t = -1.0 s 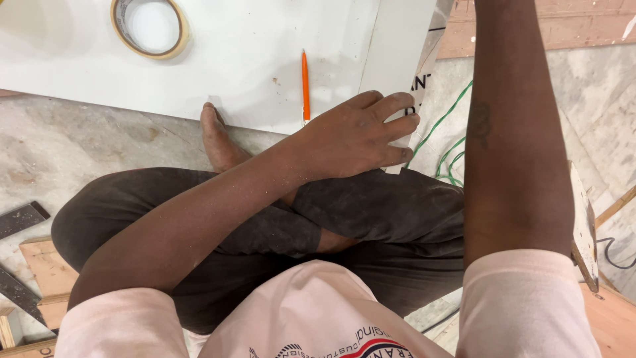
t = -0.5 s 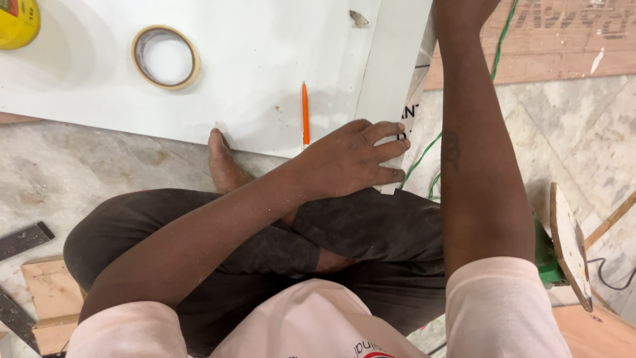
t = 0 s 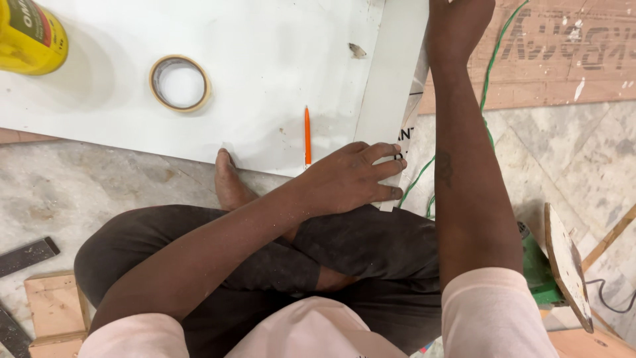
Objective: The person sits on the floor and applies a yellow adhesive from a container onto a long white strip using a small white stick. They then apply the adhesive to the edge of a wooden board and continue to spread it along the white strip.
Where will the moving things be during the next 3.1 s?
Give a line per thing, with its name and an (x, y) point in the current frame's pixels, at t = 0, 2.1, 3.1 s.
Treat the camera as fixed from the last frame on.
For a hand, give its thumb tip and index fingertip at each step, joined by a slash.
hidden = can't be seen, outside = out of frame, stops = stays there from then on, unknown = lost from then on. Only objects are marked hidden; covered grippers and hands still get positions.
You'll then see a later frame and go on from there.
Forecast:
left hand: (376, 193)/(396, 193) (422, 37)/outside (426, 25)/outside

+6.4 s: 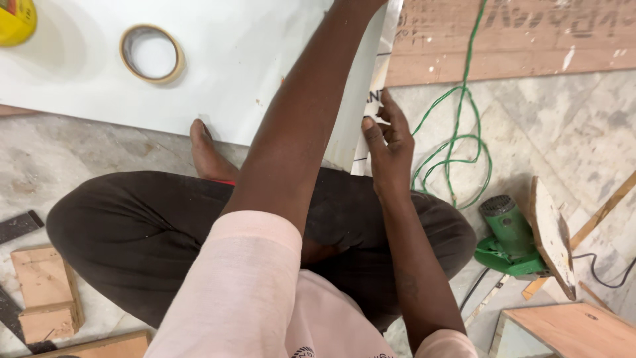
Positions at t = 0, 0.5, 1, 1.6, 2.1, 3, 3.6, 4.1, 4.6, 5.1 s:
long white edge strip: (379, 75) (355, 88) (94, 10) outside (125, 33) (179, 54) (173, 58) (129, 27) (230, 56) (280, 80)
yellow adhesive container: (14, 20) (14, 20) (14, 20) outside (168, 7) (229, 88) (214, 81) (214, 75) stops
small white applicator stick: hidden hidden hidden hidden hidden (218, 117) (242, 104) (264, 92) (431, 73) outside
right hand: (365, 120)/(385, 92) (344, 159)/(357, 141) (235, 177)/(250, 178) (193, 115)/(197, 105) (269, 203)/(273, 194) (278, 122)/(275, 111) (254, 105)/(257, 98) (315, 100)/(312, 100) (441, 96)/(438, 86) (446, 2)/outside

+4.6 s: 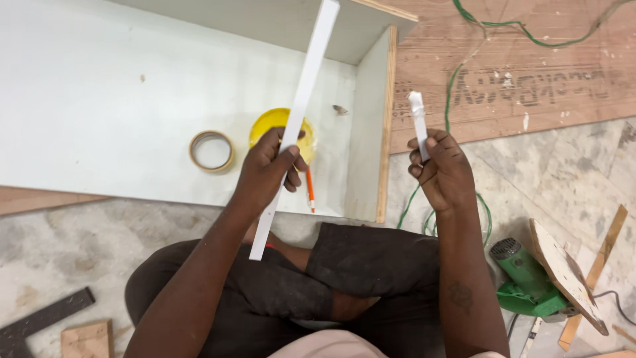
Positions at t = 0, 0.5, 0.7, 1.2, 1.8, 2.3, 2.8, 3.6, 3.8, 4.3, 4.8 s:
long white edge strip: (294, 127) (320, 141) (322, 142) (321, 145) (322, 147) (323, 149) (323, 150) (323, 150) (323, 151) (324, 152) (321, 147)
small white applicator stick: (419, 124) (404, 65) (400, 59) (399, 62) (407, 61) (410, 58) (412, 48) (405, 56) (408, 50) (405, 56) (429, 53)
left hand: (293, 149)/(299, 138) (321, 159)/(328, 153) (322, 161)/(329, 158) (321, 162)/(328, 159) (321, 164)/(328, 160) stops
right hand: (428, 139)/(424, 134) (414, 88)/(414, 77) (409, 85)/(409, 74) (413, 88)/(411, 79) (432, 76)/(426, 68) (438, 66)/(432, 61) (439, 59)/(432, 53) (433, 69)/(426, 62) (434, 64)/(427, 58) (433, 70)/(427, 63) (445, 74)/(439, 65)

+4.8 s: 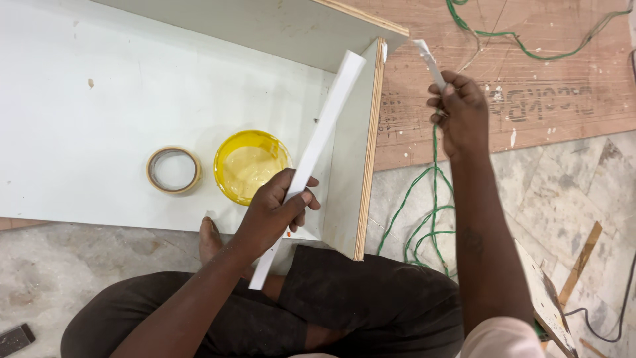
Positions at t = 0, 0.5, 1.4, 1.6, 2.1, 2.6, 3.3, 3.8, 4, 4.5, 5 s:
long white edge strip: (304, 171) (267, 130) (241, 135) (246, 135) (253, 140) (258, 144) (261, 147) (266, 151) (266, 152) (271, 153) (272, 156)
small white applicator stick: (431, 65) (316, 123) (286, 137) (291, 140) (295, 145) (297, 148) (300, 151) (303, 154) (305, 155) (307, 156) (309, 159)
left hand: (306, 195)/(313, 185) (297, 182)/(293, 171) (276, 181)/(275, 169) (281, 183)/(278, 173) (284, 183)/(280, 175) (286, 186)/(282, 177) (287, 187)/(284, 179) (289, 190)/(286, 181) (290, 191)/(286, 183) (292, 191)/(290, 185) (293, 193)/(291, 186)
right hand: (446, 88)/(440, 77) (313, 157)/(300, 153) (369, 89)/(399, 60) (380, 87)/(403, 55) (409, 74)/(395, 52) (410, 84)/(396, 55) (400, 82)/(388, 50) (398, 87)/(388, 47) (405, 88)/(393, 52) (405, 82)/(389, 49) (404, 96)/(391, 62)

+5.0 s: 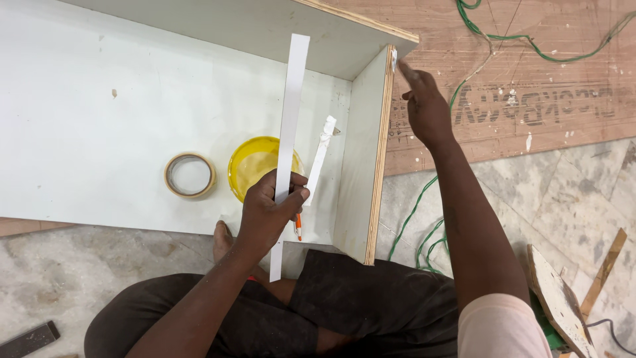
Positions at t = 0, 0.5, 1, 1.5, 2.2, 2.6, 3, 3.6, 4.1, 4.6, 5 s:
right hand: (414, 97)/(401, 64) (407, 94)/(394, 56) (385, 85)/(419, 56) (381, 87)/(421, 56) (393, 81)/(409, 48) (403, 93)/(394, 54) (410, 91)/(397, 55) (406, 102)/(394, 67) (408, 103)/(396, 65) (415, 80)/(400, 53) (410, 101)/(406, 59)

